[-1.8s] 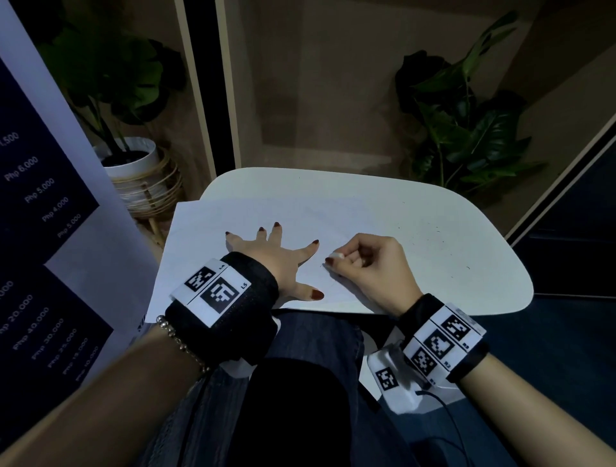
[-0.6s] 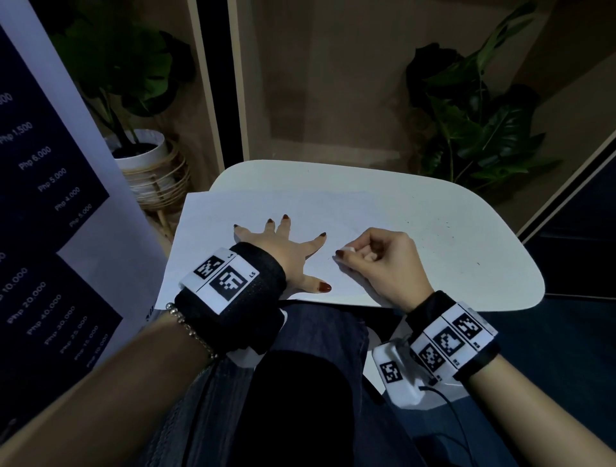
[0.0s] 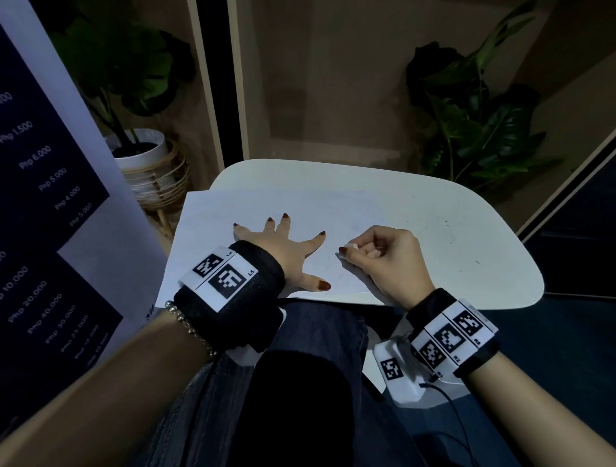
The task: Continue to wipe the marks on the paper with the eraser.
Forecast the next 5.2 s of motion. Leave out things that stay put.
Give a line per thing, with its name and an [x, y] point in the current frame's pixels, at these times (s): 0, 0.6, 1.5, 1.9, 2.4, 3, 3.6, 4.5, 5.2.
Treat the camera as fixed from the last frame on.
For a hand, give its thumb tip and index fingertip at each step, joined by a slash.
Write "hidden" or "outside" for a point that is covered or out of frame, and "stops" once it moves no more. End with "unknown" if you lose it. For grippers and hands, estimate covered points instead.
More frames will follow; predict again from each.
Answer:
small white eraser: [347, 248] [351, 243] [339, 250] [328, 268] [339, 250] [350, 243] [326, 271] [340, 256] [370, 264]
left hand: [328, 283]/[324, 230] [328, 283]/[324, 230] [327, 284]/[323, 230] [329, 284]/[323, 230] [327, 283]/[323, 229] [327, 284]/[322, 230] [332, 283]/[322, 229] [330, 284]/[322, 230] [346, 276]/[339, 231]
right hand: [343, 253]/[351, 256] [353, 240]/[355, 243] [336, 253]/[340, 256] [329, 265]/[330, 267] [337, 252]/[338, 256] [352, 240]/[350, 244] [330, 261]/[327, 266] [347, 246]/[341, 251] [379, 262]/[372, 268]

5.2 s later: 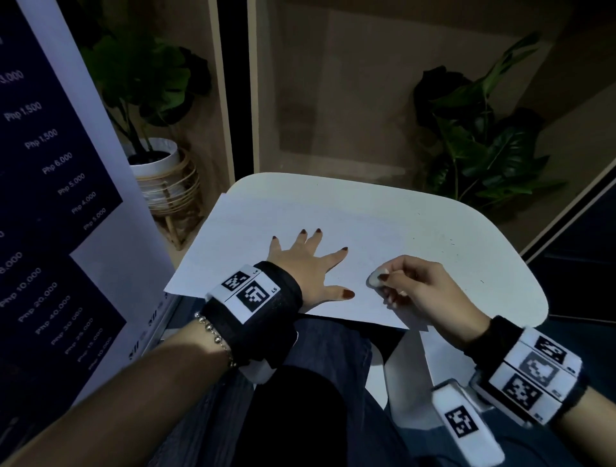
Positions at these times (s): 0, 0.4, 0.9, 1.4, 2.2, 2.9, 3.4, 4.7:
small white eraser: [376, 279] [354, 276] [340, 283] [330, 283] [320, 283] [352, 264] [348, 271] [376, 249]
left hand: [353, 291]/[346, 246] [349, 308]/[335, 239] [341, 307]/[325, 239] [331, 307]/[327, 240] [330, 309]/[326, 246] [348, 294]/[342, 244] [358, 292]/[342, 241] [358, 292]/[344, 240]
right hand: [385, 278]/[379, 283] [361, 276]/[354, 274] [340, 286]/[339, 279] [331, 284]/[325, 279] [320, 284]/[315, 281] [351, 266]/[350, 261] [352, 275]/[344, 272] [375, 248]/[372, 247]

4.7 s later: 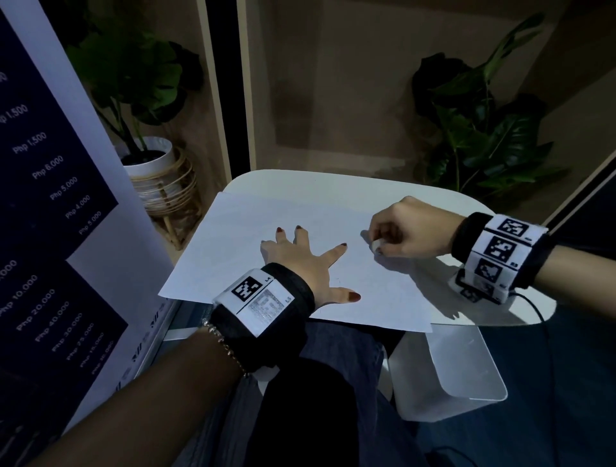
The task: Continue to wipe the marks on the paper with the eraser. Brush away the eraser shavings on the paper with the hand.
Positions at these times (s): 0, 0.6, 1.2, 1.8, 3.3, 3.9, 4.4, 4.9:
small white eraser: [377, 246] [368, 254] [376, 254] [370, 257] [358, 261] [320, 264] [347, 229] [361, 249]
white sheet of paper: [304, 258] [306, 260] [307, 258] [307, 258] [331, 247] [326, 247] stops
left hand: [360, 292]/[345, 238] [371, 288]/[356, 245] [370, 290]/[356, 243] [370, 291]/[355, 244] [269, 264]/[262, 217] [269, 271]/[267, 221] [269, 272]/[267, 220] [320, 274]/[324, 222]
right hand: [376, 245]/[373, 245] [370, 257]/[364, 254] [377, 256]/[373, 256] [371, 259]/[369, 258] [360, 264]/[358, 270] [319, 263]/[321, 263] [346, 230]/[344, 230] [366, 245]/[364, 248]

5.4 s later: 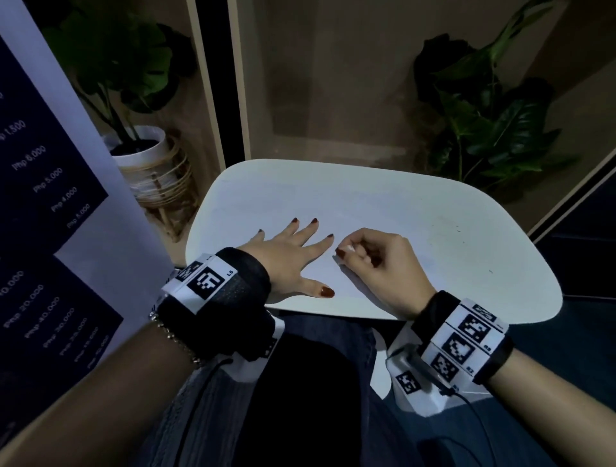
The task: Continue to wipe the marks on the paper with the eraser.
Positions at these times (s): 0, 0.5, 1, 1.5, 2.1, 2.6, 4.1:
small white eraser: [345, 252] [338, 277] [344, 254] [341, 260] [336, 273] [339, 256] [335, 289]
right hand: [343, 254]/[342, 261] [338, 266]/[336, 274] [343, 251]/[339, 258] [340, 255]/[338, 263] [336, 263]/[334, 269] [340, 248]/[336, 257] [332, 284]/[330, 285]

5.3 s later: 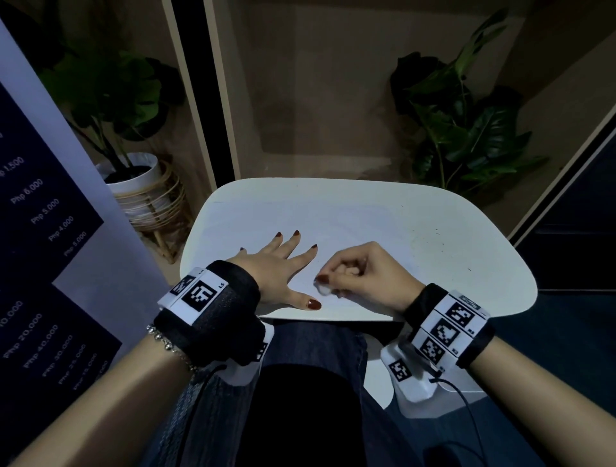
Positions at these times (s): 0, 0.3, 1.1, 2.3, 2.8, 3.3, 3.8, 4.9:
small white eraser: [323, 286] [337, 249] [375, 261] [348, 279] [355, 272] [366, 257] [384, 249] [361, 271]
white sheet of paper: [302, 252] [302, 252] [297, 254] [292, 259] stops
left hand: [317, 307]/[317, 247] [306, 300]/[316, 249] [297, 304]/[315, 254] [300, 308]/[315, 256] [300, 309]/[308, 251] [299, 310]/[309, 252] [322, 294]/[331, 255] [344, 282]/[344, 250]
right hand: [323, 278]/[322, 283] [342, 243]/[336, 247] [379, 257]/[373, 265] [350, 276]/[346, 283] [357, 271]/[357, 274] [365, 261]/[364, 266] [383, 249]/[382, 256] [357, 271]/[363, 275]

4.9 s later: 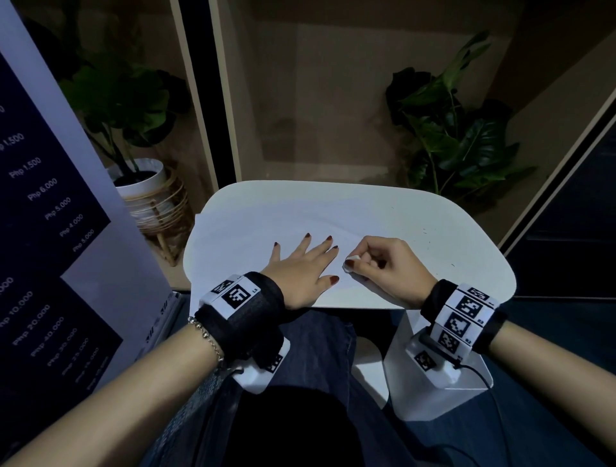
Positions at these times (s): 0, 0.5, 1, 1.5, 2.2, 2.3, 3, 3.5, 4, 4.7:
small white eraser: [350, 264] [348, 270] [351, 263] [348, 266] [348, 263] [346, 274] [344, 266] [343, 275] [345, 285] [344, 275]
right hand: [347, 264]/[352, 267] [345, 269]/[348, 273] [350, 263]/[350, 266] [348, 263]/[346, 266] [346, 261]/[343, 267] [344, 269]/[339, 271] [343, 260]/[338, 264] [342, 265]/[336, 269] [341, 272]/[336, 276] [343, 266]/[336, 268]

